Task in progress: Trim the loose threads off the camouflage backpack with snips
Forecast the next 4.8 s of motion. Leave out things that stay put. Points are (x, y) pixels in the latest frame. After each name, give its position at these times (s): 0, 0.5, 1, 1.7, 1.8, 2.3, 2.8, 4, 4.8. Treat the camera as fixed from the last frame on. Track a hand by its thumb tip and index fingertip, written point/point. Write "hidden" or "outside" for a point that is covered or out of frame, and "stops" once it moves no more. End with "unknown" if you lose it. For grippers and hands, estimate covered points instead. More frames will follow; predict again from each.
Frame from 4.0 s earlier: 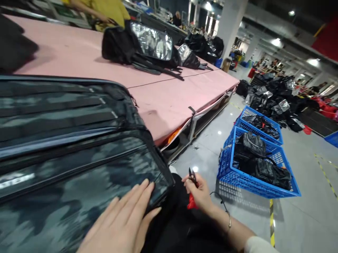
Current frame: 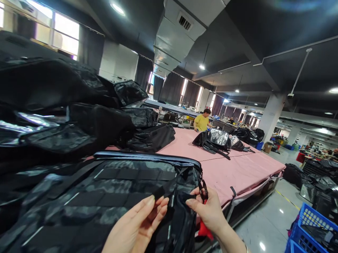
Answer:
camouflage backpack: (116, 207) (117, 210) (113, 210) (114, 210) (113, 211) (109, 212) (106, 214) (106, 215) (106, 225)
black thread snips with red cloth: (204, 194) (203, 199) (201, 204) (200, 200) (201, 189) (194, 188) (189, 187) (186, 187) (192, 194)
left hand: (157, 202)/(156, 201) (164, 198)/(159, 197) (175, 183)/(171, 158) (176, 199)/(178, 202) (176, 200)/(176, 202) (174, 202)/(175, 204) (172, 203)/(173, 205) (174, 204)/(173, 207) (174, 203)/(177, 204)
right hand: (186, 202)/(190, 199) (188, 206)/(189, 203) (189, 207)/(188, 207) (189, 206)/(194, 192) (193, 199)/(197, 188) (190, 193)/(194, 189) (188, 191)/(191, 188) (185, 193)/(189, 189) (181, 202)/(185, 194)

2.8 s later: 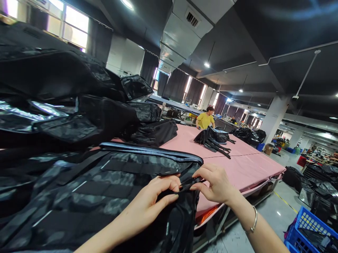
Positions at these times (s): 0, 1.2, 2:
camouflage backpack: (114, 200) (114, 201) (112, 210)
black thread snips with red cloth: (191, 181) (189, 181) (194, 188)
right hand: (191, 185)/(194, 182) (188, 186)/(191, 183) (183, 195)/(187, 188)

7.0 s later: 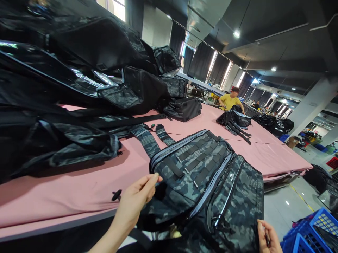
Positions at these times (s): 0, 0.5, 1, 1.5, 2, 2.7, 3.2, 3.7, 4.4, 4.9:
camouflage backpack: (206, 187) (207, 187) (207, 186) (202, 184) (199, 184) (202, 184) (203, 184) (203, 184) stops
black thread snips with red cloth: (267, 237) (267, 238) (266, 236) (195, 184) (181, 177) (183, 181) (184, 181) (182, 182) (185, 180) (185, 180)
left hand: (160, 176)/(161, 181) (171, 177)/(165, 184) (166, 180)/(160, 183) (169, 186)/(166, 183) (170, 186)/(168, 181) (170, 185)/(171, 188) (172, 185)/(171, 187) (173, 185)/(174, 186) (171, 176)/(165, 184) (172, 179)/(172, 177)
right hand: (258, 226)/(258, 224) (258, 226)/(258, 224) (258, 223)/(258, 221) (192, 186)/(183, 180) (178, 185)/(176, 179) (184, 182)/(180, 184) stops

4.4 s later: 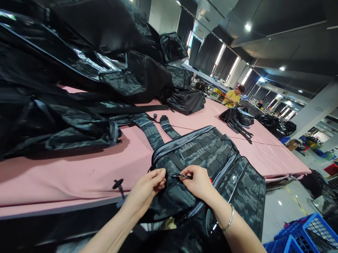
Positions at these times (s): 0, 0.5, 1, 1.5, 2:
black thread snips with red cloth: (185, 176) (185, 176) (186, 174) (180, 175) (178, 175)
left hand: (171, 172)/(165, 179) (172, 175)/(172, 172) (169, 172)/(164, 182) stops
right hand: (182, 178)/(179, 178) (183, 179)/(179, 178) (182, 179)/(184, 172) (176, 179)/(182, 177) (174, 181)/(181, 176)

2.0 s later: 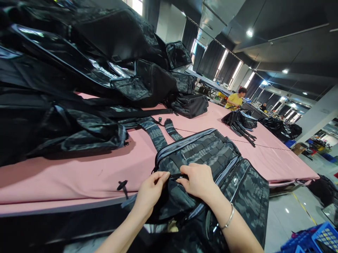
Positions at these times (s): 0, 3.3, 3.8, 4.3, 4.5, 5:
camouflage backpack: (210, 184) (206, 179) (190, 181) (168, 191) (169, 189) (173, 187)
black thread snips with red cloth: (181, 176) outside (233, 192) (206, 179) (210, 175) (211, 174)
left hand: (172, 172)/(168, 181) (219, 179)/(221, 173) (194, 211)/(202, 199) (185, 224)/(190, 213) (194, 199)/(191, 200) (199, 184)/(201, 177)
right hand: (176, 182)/(183, 178) (261, 248)/outside (226, 189)/(221, 197) (201, 182)/(205, 189) (203, 179)/(207, 185) (205, 178)/(208, 184)

